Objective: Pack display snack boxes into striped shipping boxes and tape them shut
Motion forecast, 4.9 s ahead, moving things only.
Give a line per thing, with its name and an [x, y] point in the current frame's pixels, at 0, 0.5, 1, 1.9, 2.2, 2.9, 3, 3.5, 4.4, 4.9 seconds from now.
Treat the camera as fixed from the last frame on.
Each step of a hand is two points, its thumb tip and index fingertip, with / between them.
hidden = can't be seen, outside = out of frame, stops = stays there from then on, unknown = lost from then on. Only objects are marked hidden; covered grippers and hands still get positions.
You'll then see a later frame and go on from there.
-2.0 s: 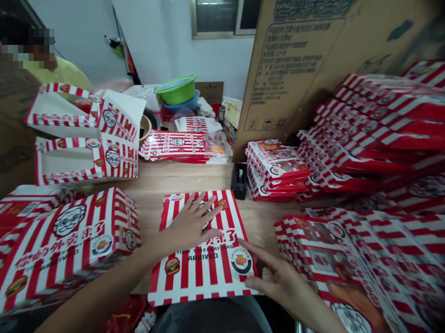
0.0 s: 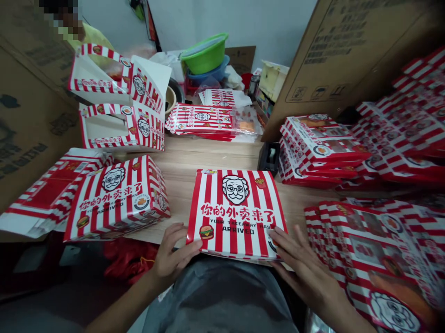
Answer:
red-and-white striped shipping box: [235, 215] [247, 216] [233, 217] [245, 211] [249, 209] [248, 206] [249, 206] [252, 206] [250, 206] [239, 206]
left hand: [193, 248]/[199, 245] [195, 252]/[194, 243] [189, 245]/[193, 245] [189, 246]/[192, 244] [194, 248]/[196, 245] [202, 247]/[192, 231] [202, 247]/[191, 231] [201, 247]/[188, 232] [201, 243]/[198, 237] [207, 241]/[207, 237]
right hand: [278, 261]/[272, 250] [211, 255]/[199, 241] [207, 247]/[202, 241] [202, 259]/[189, 241] [218, 255]/[198, 245] [203, 249]/[193, 234] [199, 245]/[191, 233] [201, 246]/[186, 235] [228, 244]/[207, 232] [263, 247]/[243, 236]

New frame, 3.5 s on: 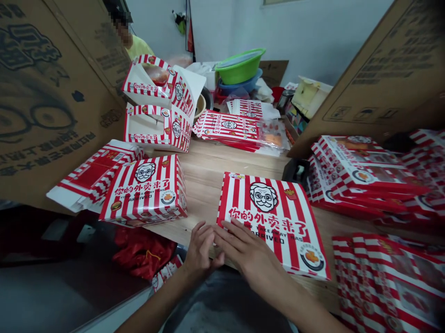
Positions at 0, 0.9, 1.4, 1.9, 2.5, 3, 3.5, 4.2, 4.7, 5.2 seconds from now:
red-and-white striped shipping box: [270, 222] [268, 220] [268, 219] [266, 220] [243, 186] [243, 186] [240, 189] [242, 185] [242, 185] [241, 190]
strip of clear tape: hidden hidden hidden hidden hidden hidden hidden [303, 188] [288, 191] [293, 220]
left hand: [221, 251]/[214, 234] [221, 248]/[221, 241] [227, 247]/[229, 243] [226, 247]/[234, 247] [241, 216]/[244, 212] [241, 215]/[244, 212] [243, 215]/[244, 213] [243, 216]/[244, 212] [243, 215]/[244, 212] [242, 221]/[245, 215]
right hand: [224, 250]/[211, 236] [253, 255]/[232, 238] [292, 268]/[270, 250] [299, 275]/[289, 259] [303, 178]/[300, 180] [294, 190]/[292, 191] [295, 188]/[295, 188] [307, 186]/[300, 191] [286, 188]/[285, 190] unknown

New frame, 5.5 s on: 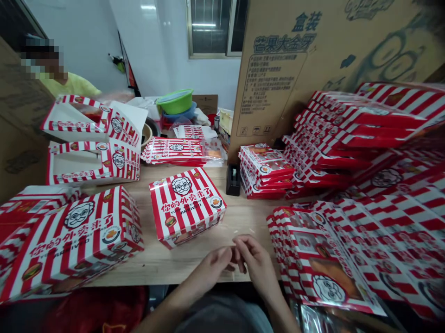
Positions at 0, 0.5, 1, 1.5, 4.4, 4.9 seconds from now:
red-and-white striped shipping box: [187, 205] [187, 205] [188, 199] [188, 198] [170, 203] [170, 203]
red-and-white striped shipping box: [94, 120] [94, 120] [94, 120] [94, 120] [181, 147] [189, 173]
stack of striped display snack boxes: [313, 257] [313, 257] [313, 257] [313, 257] hidden [302, 257]
strip of clear tape: [234, 243] [210, 230] [194, 220] [200, 222] hidden hidden
left hand: [229, 250]/[241, 260] [201, 232]/[207, 220] [192, 209]/[192, 213] [194, 219]/[197, 210] [204, 163]/[203, 164] unknown
right hand: [236, 238]/[235, 247] [214, 232]/[211, 238] [198, 221]/[199, 234] [197, 221]/[199, 236] unknown

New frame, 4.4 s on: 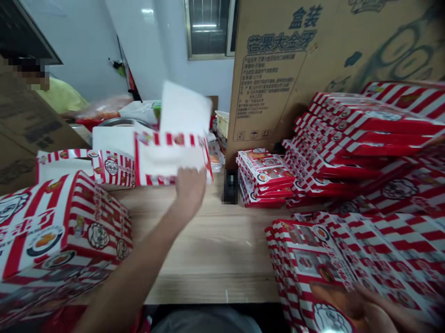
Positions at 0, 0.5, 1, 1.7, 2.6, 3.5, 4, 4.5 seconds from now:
red-and-white striped shipping box: [174, 153] [183, 184] [194, 220] [204, 202] stops
stack of striped display snack boxes: hidden [306, 272] [301, 271] [298, 278] [284, 282] [263, 254] [259, 248] [305, 271]

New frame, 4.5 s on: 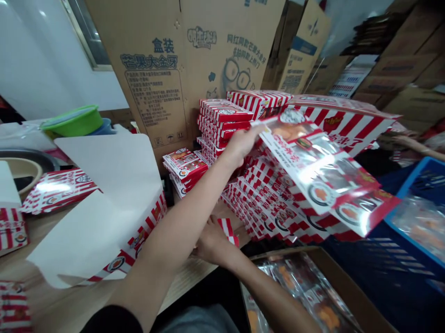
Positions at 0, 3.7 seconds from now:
bundle of striped display snack boxes: [296, 199] [319, 190]
right hand: [190, 249]/[188, 223] [349, 206]/[357, 190]

